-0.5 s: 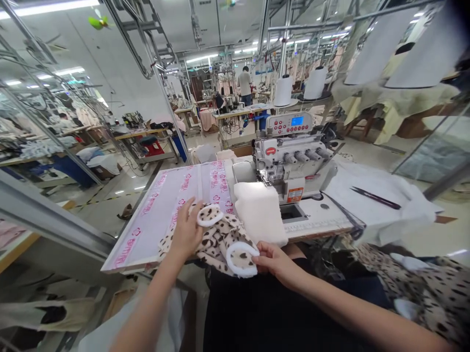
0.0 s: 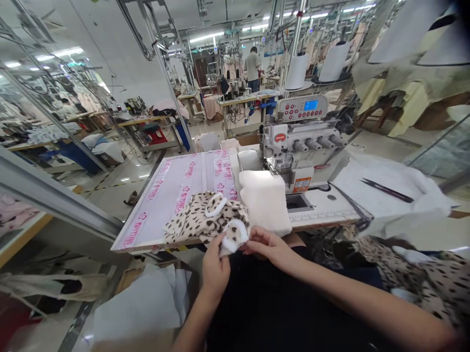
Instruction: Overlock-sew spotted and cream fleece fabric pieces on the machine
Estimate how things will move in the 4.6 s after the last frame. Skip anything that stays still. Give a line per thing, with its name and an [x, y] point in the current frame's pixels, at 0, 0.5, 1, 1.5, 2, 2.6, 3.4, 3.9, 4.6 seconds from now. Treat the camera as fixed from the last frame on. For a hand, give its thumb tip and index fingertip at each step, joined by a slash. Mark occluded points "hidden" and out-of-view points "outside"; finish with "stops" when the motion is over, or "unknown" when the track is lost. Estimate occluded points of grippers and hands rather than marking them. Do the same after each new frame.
spotted fleece piece with white-trimmed ears: [209, 222] [218, 229] [219, 269] [241, 277] [251, 262] [279, 227] [278, 209] [284, 210] [289, 211]
left hand: [222, 254]/[225, 236] [186, 231]/[187, 223] [159, 228]/[161, 229] [223, 210]/[239, 239] [228, 210]/[230, 217] [273, 169]/[270, 173] [272, 179]/[267, 182] [275, 181]/[281, 181] [284, 189]/[283, 175]
right hand: [250, 246]/[246, 239] [229, 212]/[229, 213] [267, 242]/[262, 245] [245, 231]/[244, 235] [245, 226]/[248, 232] [288, 220]/[289, 225] [280, 244]/[274, 243] [281, 244]/[276, 243] [286, 234]/[286, 238]

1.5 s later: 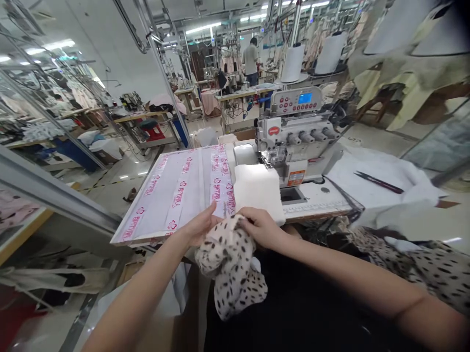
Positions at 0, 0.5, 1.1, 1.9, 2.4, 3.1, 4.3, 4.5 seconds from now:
spotted fleece piece with white-trimmed ears: [231, 262] [241, 248] [270, 216] [269, 199] [275, 200] [279, 201] [282, 196] [282, 198]
left hand: [216, 202]/[233, 229] [221, 201]/[223, 209] [266, 162]/[263, 166] [265, 172]/[260, 174] [268, 173]/[274, 174] [277, 181]/[276, 167] [262, 163]/[261, 166] [259, 159]/[257, 162]
right hand: [238, 221]/[236, 225] [238, 216]/[240, 222] [280, 210]/[281, 215] [272, 233]/[267, 232] [272, 233]/[268, 233] [277, 223]/[278, 228] [293, 225]/[304, 235] [297, 229]/[303, 240]

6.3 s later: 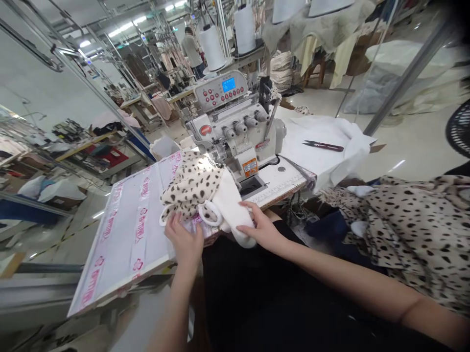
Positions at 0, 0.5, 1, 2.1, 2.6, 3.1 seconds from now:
spotted fleece piece with white-trimmed ears: [192, 189] [190, 205] [201, 206] [201, 200] [200, 199] [214, 212]
cream fleece piece: [235, 208] [234, 208] [236, 211] [233, 214] [235, 220] [239, 221]
left hand: [201, 223]/[185, 212] [173, 222]/[179, 223] [228, 250]/[208, 238] [218, 251]/[205, 238] [187, 249]/[187, 239] [235, 269]/[233, 262]
right hand: [239, 227]/[240, 206] [241, 235]/[240, 235] [239, 240]/[235, 236] [238, 261]/[232, 249] [247, 275]/[246, 272] [250, 278]/[262, 285]

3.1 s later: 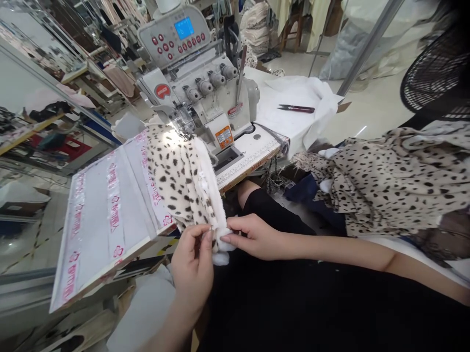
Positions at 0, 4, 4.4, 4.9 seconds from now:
spotted fleece piece with white-trimmed ears: [182, 184] [185, 159] [182, 160] [181, 154]
cream fleece piece: [211, 191] [209, 153] stops
left hand: [210, 235]/[209, 229] [183, 159]/[178, 148] [175, 153]/[177, 145] [152, 142]/[150, 144]
right hand: [225, 239]/[237, 243] [221, 180]/[220, 190] [225, 176]/[222, 184] [222, 175]/[216, 183]

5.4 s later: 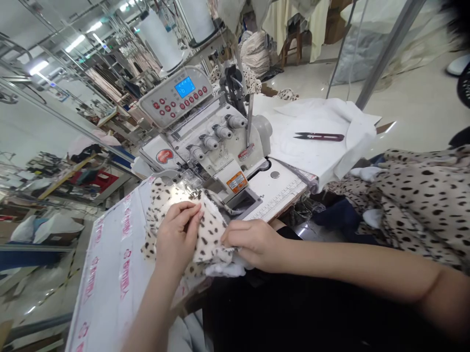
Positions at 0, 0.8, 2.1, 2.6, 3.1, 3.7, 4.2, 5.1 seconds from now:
spotted fleece piece with white-trimmed ears: [189, 223] [182, 225] [174, 210] [161, 214] [165, 223] [157, 228] [162, 224] [161, 215]
cream fleece piece: [236, 256] [239, 252] [224, 243] [227, 248] [225, 242] [216, 249] [223, 250] [223, 255]
left hand: [199, 212]/[200, 206] [188, 205]/[188, 204] [198, 225]/[197, 214] [202, 214]/[201, 211] [199, 253]/[184, 247] [187, 260]/[180, 241] [203, 244]/[200, 228] [192, 220]/[195, 204]
right hand: [238, 244]/[230, 253] [228, 227]/[215, 234] [214, 243]/[221, 244] [212, 228]/[228, 233] [219, 252]/[218, 243] [210, 258]/[214, 261] [216, 255]/[221, 260] [209, 232]/[210, 233]

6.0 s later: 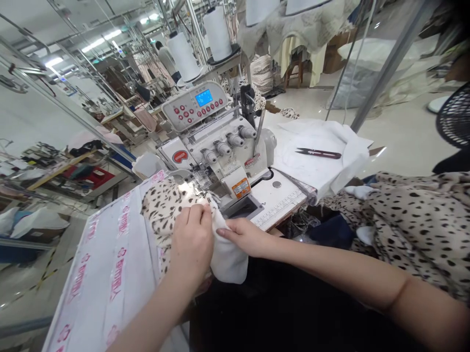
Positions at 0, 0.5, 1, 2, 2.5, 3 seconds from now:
spotted fleece piece with white-trimmed ears: [173, 210] [177, 212] [175, 214] [175, 263] [177, 278] [199, 301]
cream fleece piece: [228, 252] [229, 254] [233, 257] [220, 274] [251, 302] outside
left hand: [205, 217]/[208, 205] [206, 229]/[206, 223] [211, 222]/[216, 213] [207, 340]/[208, 294] outside outside
right hand: [217, 231]/[229, 239] [218, 234]/[230, 243] [221, 232]/[232, 240] [184, 293]/[180, 287] outside/[253, 335] outside

